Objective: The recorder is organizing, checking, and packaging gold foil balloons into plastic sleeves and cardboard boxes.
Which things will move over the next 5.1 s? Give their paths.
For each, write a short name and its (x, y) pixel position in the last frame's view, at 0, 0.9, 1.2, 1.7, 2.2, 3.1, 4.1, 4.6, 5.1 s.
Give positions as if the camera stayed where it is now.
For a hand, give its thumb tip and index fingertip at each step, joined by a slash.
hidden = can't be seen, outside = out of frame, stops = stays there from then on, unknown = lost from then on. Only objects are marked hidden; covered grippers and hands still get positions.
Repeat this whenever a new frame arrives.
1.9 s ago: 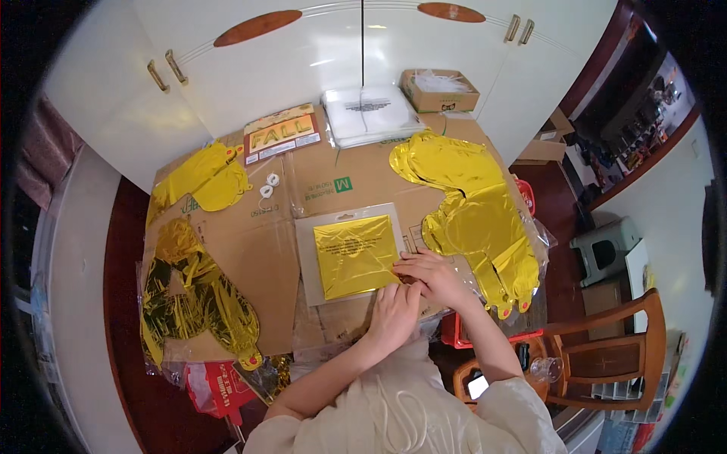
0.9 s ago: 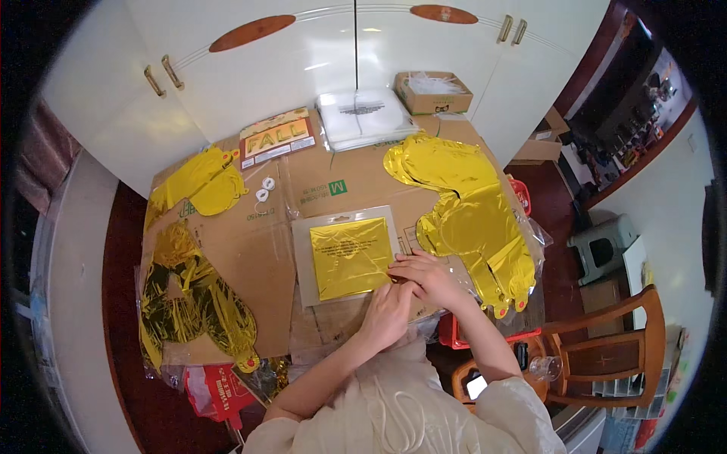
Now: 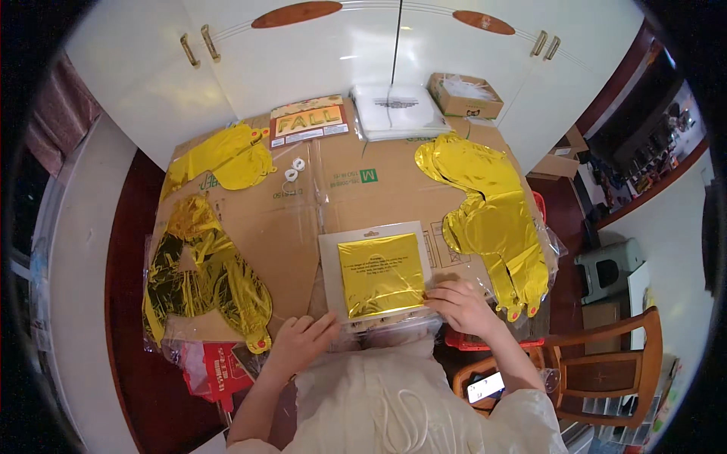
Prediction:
gold balloon pack in clear plastic sleeve: (378, 274) (377, 276) (375, 276) (376, 272) (375, 274) (384, 250) (444, 326) (440, 346) (504, 374)
left hand: (323, 341)/(331, 328) (336, 320)/(334, 317) (336, 320)/(330, 320) (383, 336)/(379, 305) (356, 346)/(338, 310) (313, 269)/(303, 247) (394, 316)/(394, 306) (423, 324)/(431, 312) (403, 336)/(408, 331)
right hand: (439, 315)/(428, 303) (428, 305)/(434, 305) (427, 305)/(432, 300) (403, 328)/(390, 309) (405, 325)/(398, 300) (436, 256)/(432, 240) (486, 342)/(488, 307) (477, 349)/(480, 338) (524, 373)/(522, 361)

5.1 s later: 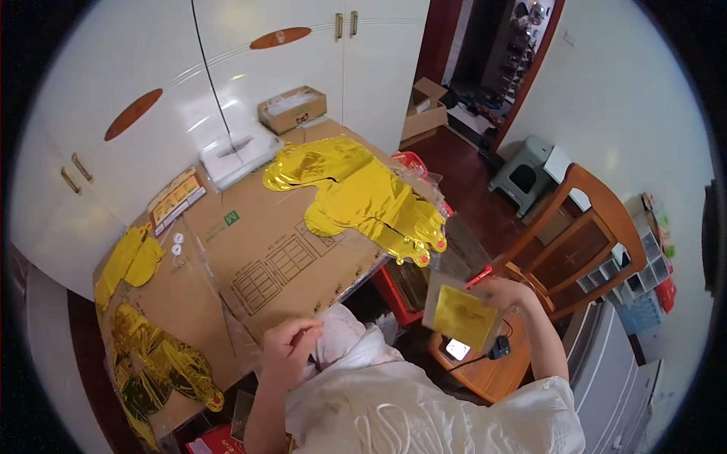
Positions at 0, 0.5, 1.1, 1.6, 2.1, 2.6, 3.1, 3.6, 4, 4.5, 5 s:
gold balloon pack in clear plastic sleeve: (461, 314) (476, 254) (449, 255) hidden hidden hidden hidden hidden hidden hidden hidden
gold foil letter A balloon: (153, 361) (153, 361) (153, 361) (153, 361) (153, 361) (153, 361) (154, 368) (137, 379) (132, 361) (134, 350) (154, 343)
left hand: (313, 329)/(316, 323) (303, 352)/(309, 350) (299, 358)/(304, 354) (291, 374)/(295, 370) (239, 423)/(235, 417) (219, 439)/(217, 439) (148, 438)/(151, 444) (126, 428)/(127, 431) (158, 380)/(155, 379) (132, 377)/(132, 374) (151, 384)/(136, 379)
right hand: (480, 301)/(471, 293) (496, 253)/(496, 244) (441, 258)/(438, 246) (417, 265)/(413, 254) (424, 279)/(417, 265) (393, 452)/outside (405, 441)/outside (307, 433)/(283, 441) (136, 363)/(146, 367) (136, 361)/(142, 356) (140, 297)/(144, 300)

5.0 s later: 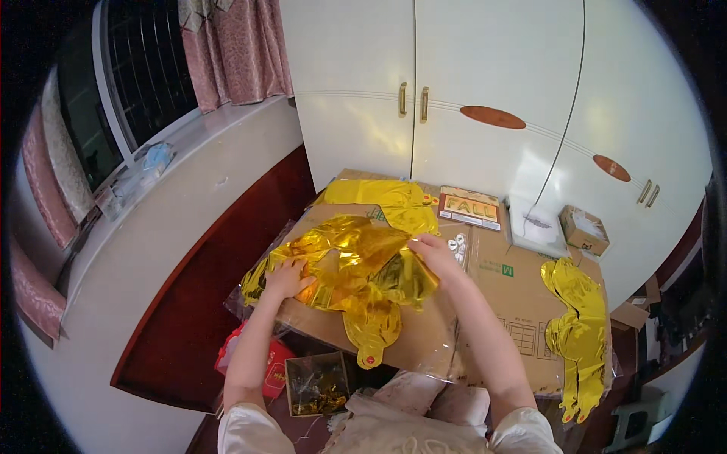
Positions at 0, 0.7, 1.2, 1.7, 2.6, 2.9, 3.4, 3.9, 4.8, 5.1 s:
gold foil letter A balloon: (358, 267) (369, 282) (378, 282) (451, 298) (494, 324) (504, 320) (500, 318) (496, 323) (489, 310) (489, 310)
left hand: (313, 279)/(302, 260) (322, 259)/(320, 249) (346, 250)/(339, 229) (341, 247)/(331, 231) (353, 250)/(346, 229) (458, 273)/(451, 259) (494, 286)/(491, 263) (480, 301)/(481, 274) (544, 342)/(557, 323) (558, 349)/(571, 329)
right hand: (409, 242)/(407, 246) (428, 285)/(428, 289) (433, 283)/(432, 289) (508, 318)/(504, 325) (559, 341)/(560, 344) (558, 335)/(558, 335) (553, 345)/(559, 341) (550, 347)/(558, 338) (572, 346)/(578, 339) (572, 343)/(576, 343)

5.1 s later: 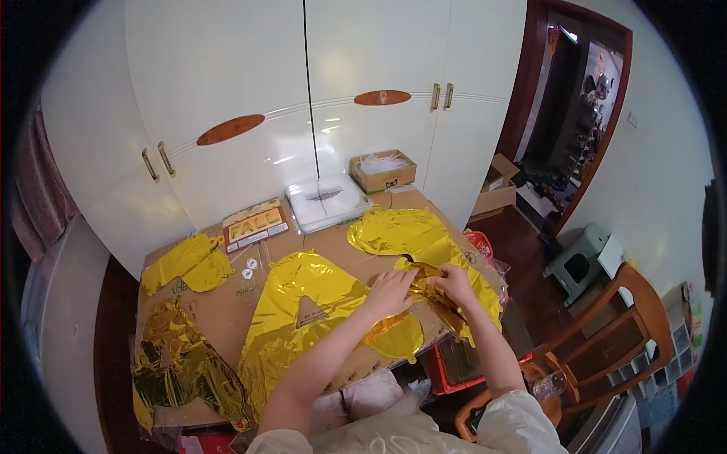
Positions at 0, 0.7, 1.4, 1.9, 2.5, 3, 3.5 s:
gold foil letter F balloon: (437, 267) (440, 272) (496, 196) (516, 175) (480, 193) (450, 235) (435, 231)
left hand: (415, 296)/(415, 270) (421, 297)/(416, 270) (426, 303)/(414, 281) (423, 259)/(420, 242) (409, 269)/(398, 250) (440, 224)/(447, 237) (418, 220)/(425, 219)
right hand: (430, 278)/(435, 275) (432, 271)/(433, 264) (516, 169)/(509, 168) (531, 123)/(525, 128) (499, 166)/(501, 164) (457, 227)/(468, 213) (448, 271)/(451, 238)

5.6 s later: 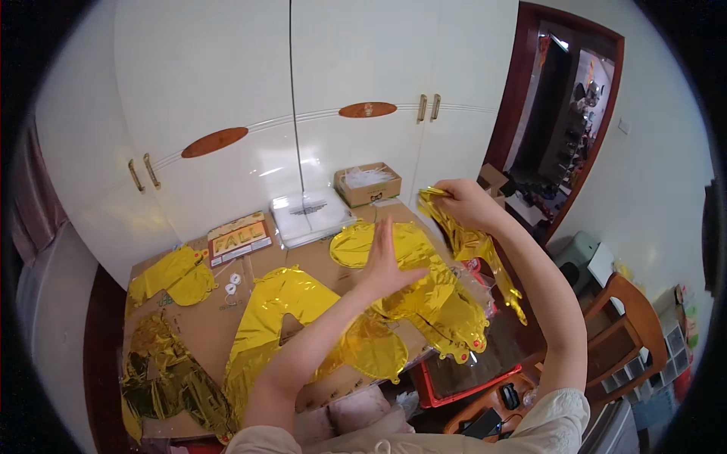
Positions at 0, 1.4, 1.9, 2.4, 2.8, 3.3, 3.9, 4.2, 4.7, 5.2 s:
gold foil letter F balloon: (466, 236) (303, 332) (305, 337) (302, 334) (301, 336) (298, 342) (294, 347) (285, 356) stops
left hand: (420, 267)/(387, 217) (312, 377)/(316, 361) (304, 371)/(281, 335) (310, 382)/(301, 337) (297, 392)/(306, 369) (270, 411)/(276, 400) (284, 400)/(275, 374) (207, 320)/(206, 313) (199, 291)/(197, 292) (194, 291)/(192, 291)
right hand: (435, 200)/(434, 194) (304, 313)/(297, 299) (308, 312)/(296, 303) (306, 312)/(294, 301) (308, 310)/(295, 300) (310, 308)/(296, 297) (313, 305)/(297, 296) (309, 325)/(297, 316) (238, 303)/(225, 296) (202, 287)/(191, 284)

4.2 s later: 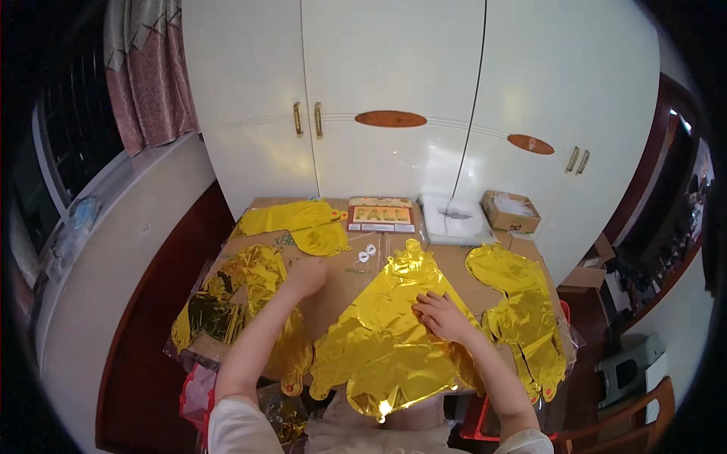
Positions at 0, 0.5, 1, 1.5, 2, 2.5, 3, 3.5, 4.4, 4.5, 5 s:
gold foil letter L balloon: (301, 222) (301, 219) (286, 219) (289, 221) (289, 221) (289, 219) (291, 220) (264, 195) (232, 113) (276, 109) (414, 238)
left hand: (324, 274)/(324, 268) (323, 246)/(320, 246) (317, 243)/(313, 243) (303, 241)/(305, 238) (318, 248)/(318, 243) (312, 240)/(308, 241) (306, 236)/(303, 238) (240, 176)/(237, 177) (143, 68)/(151, 64) (165, 55)/(176, 52) (341, 94)/(345, 97)
right hand: (422, 318)/(415, 306) (368, 272)/(356, 260) (331, 244)/(321, 236) (335, 247)/(331, 246) (333, 243)/(331, 236) (328, 256)/(316, 241) (324, 251)/(329, 245) (323, 253)/(321, 242) (342, 215)/(335, 219) (370, 218)/(362, 219) (423, 296)/(390, 310)

